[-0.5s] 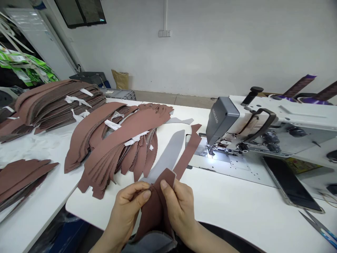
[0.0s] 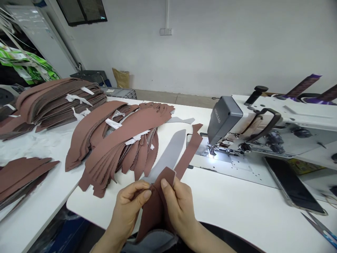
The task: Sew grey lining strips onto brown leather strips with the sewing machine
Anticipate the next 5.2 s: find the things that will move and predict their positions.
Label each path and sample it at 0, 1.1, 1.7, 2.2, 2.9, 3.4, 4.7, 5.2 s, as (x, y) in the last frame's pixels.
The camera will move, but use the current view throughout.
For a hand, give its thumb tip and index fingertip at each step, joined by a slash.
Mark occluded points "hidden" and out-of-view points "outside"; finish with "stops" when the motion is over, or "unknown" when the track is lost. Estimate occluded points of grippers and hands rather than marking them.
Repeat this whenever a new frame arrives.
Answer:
sewn brown leather piece with grey lining: (155, 209) (163, 236) (157, 216) (159, 223) (176, 213) (190, 222) (180, 216) (178, 154)
blue thread snips: (322, 230) (322, 230) (322, 230) (322, 230) (330, 241) (245, 225) (226, 216) (289, 215)
right hand: (164, 181)/(163, 192) (159, 202)/(153, 193) (163, 199)/(168, 206) (169, 201)/(166, 207) outside (230, 225)/(223, 208) (218, 211)/(209, 217) (270, 209)/(263, 212)

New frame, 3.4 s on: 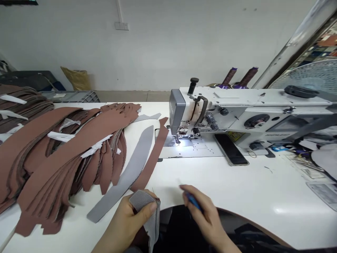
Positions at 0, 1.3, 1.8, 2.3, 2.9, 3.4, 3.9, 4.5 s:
sewn brown leather piece with grey lining: (147, 218) (136, 218) (135, 153) (134, 121) (110, 101) (148, 137) (147, 130) (147, 130)
blue thread snips: (192, 200) (172, 200) (227, 177) (226, 174) (207, 148) hidden hidden (194, 141)
left hand: (159, 201)/(157, 201) (140, 196)/(137, 196) unknown
right hand: (189, 202)/(183, 189) (175, 196)/(172, 203) (217, 175)/(214, 180) (230, 173)/(219, 169) (210, 148)/(205, 146) (189, 144)/(193, 142) unknown

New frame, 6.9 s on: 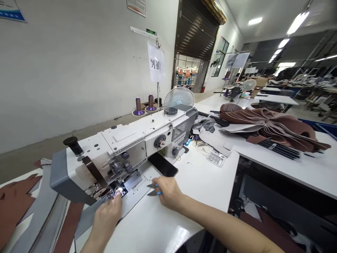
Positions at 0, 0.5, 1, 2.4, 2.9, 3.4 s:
blue thread snips: (156, 192) (162, 151) (169, 178) (196, 173) stops
empty metal bobbin: (118, 193) hidden hidden (133, 211) hidden hidden
bobbin wound with brown thread: (162, 142) (161, 142) (164, 166) hidden (120, 200) hidden
right hand: (159, 185)/(152, 182) (164, 147)/(160, 142) (166, 168)/(162, 162) (175, 187)/(171, 181) (123, 206)/(118, 202) unknown

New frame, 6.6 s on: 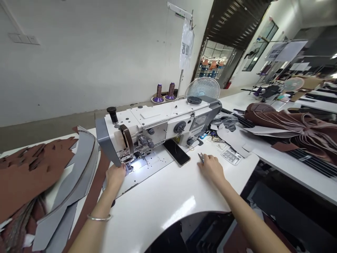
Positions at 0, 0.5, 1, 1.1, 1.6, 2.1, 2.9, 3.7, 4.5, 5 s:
blue thread snips: (202, 160) (168, 183) (130, 169) (129, 169) (170, 172) stops
empty metal bobbin: hidden hidden hidden hidden (145, 207) (180, 170) (181, 128) stops
left hand: (123, 164)/(124, 168) (120, 171)/(123, 172) (118, 171)/(120, 172) (119, 173)/(122, 174) (150, 185)/(154, 184) (178, 161)/(171, 156) (176, 141)/(174, 144) (184, 149)/(179, 153) (186, 152)/(180, 156) (186, 137)/(178, 139)
right hand: (201, 161)/(200, 159) (172, 184)/(169, 175) (134, 175)/(130, 172) (136, 175)/(132, 174) (149, 203)/(145, 198) (183, 173)/(182, 167) (180, 128)/(181, 130) (185, 129)/(185, 135) (188, 129)/(188, 130) (185, 129)/(183, 130)

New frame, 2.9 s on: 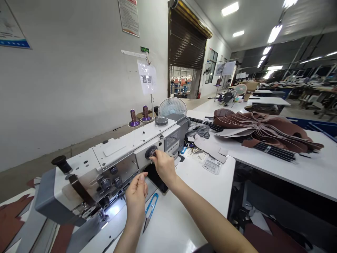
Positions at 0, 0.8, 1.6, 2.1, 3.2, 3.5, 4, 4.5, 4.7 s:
left hand: (144, 173)/(147, 175) (154, 180)/(155, 183) (158, 181)/(157, 185) (155, 165)/(152, 167) (152, 161)/(152, 160) stops
right hand: (151, 155)/(153, 155) (156, 154)/(158, 160) (160, 152)/(159, 154) (157, 154)/(155, 155) (162, 152)/(157, 151) (152, 153)/(153, 157) (158, 150)/(156, 154) (157, 154)/(156, 159) (157, 151)/(156, 154)

